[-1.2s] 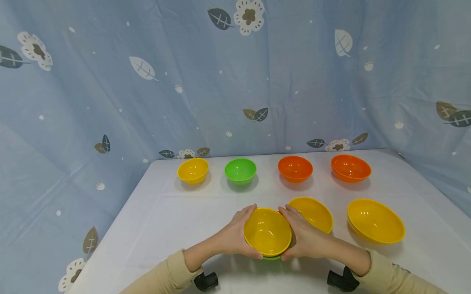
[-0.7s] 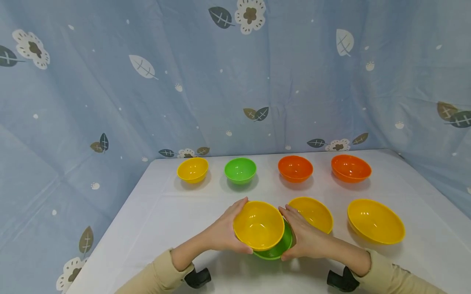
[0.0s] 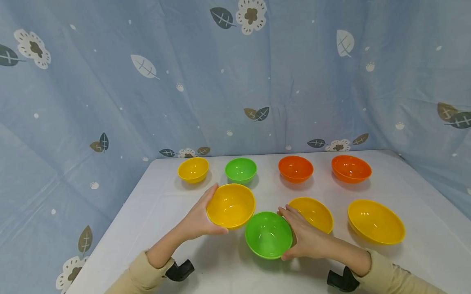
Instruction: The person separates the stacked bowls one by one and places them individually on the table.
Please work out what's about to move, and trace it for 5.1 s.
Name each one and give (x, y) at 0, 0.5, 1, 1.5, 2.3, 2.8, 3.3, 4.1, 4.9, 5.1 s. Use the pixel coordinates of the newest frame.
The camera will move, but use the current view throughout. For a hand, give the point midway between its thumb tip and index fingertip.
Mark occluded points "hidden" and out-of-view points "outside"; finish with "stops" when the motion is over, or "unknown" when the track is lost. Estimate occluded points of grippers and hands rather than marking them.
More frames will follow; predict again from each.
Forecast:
yellow plastic bowl: (231, 206) (210, 202) (196, 203) (188, 206) (181, 211) (179, 214) stops
left hand: (222, 206) (201, 203) (186, 204) (178, 206) (170, 213) (169, 218) (167, 219) (171, 201) (210, 205) (215, 207)

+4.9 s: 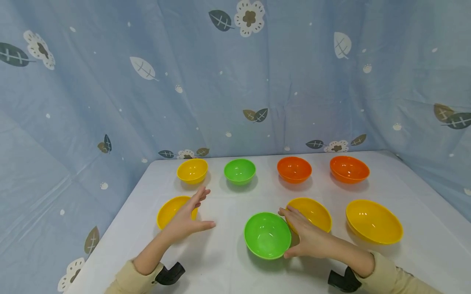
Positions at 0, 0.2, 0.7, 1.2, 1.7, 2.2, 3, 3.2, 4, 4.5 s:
green plastic bowl: (268, 236) (268, 236) (268, 235) (268, 235) (267, 235) (268, 235) (269, 236) (269, 235) (256, 223) hidden
left hand: (208, 205) (214, 207) (231, 214) (242, 222) (252, 234) (258, 235) (261, 237) (261, 237) (247, 225) unknown

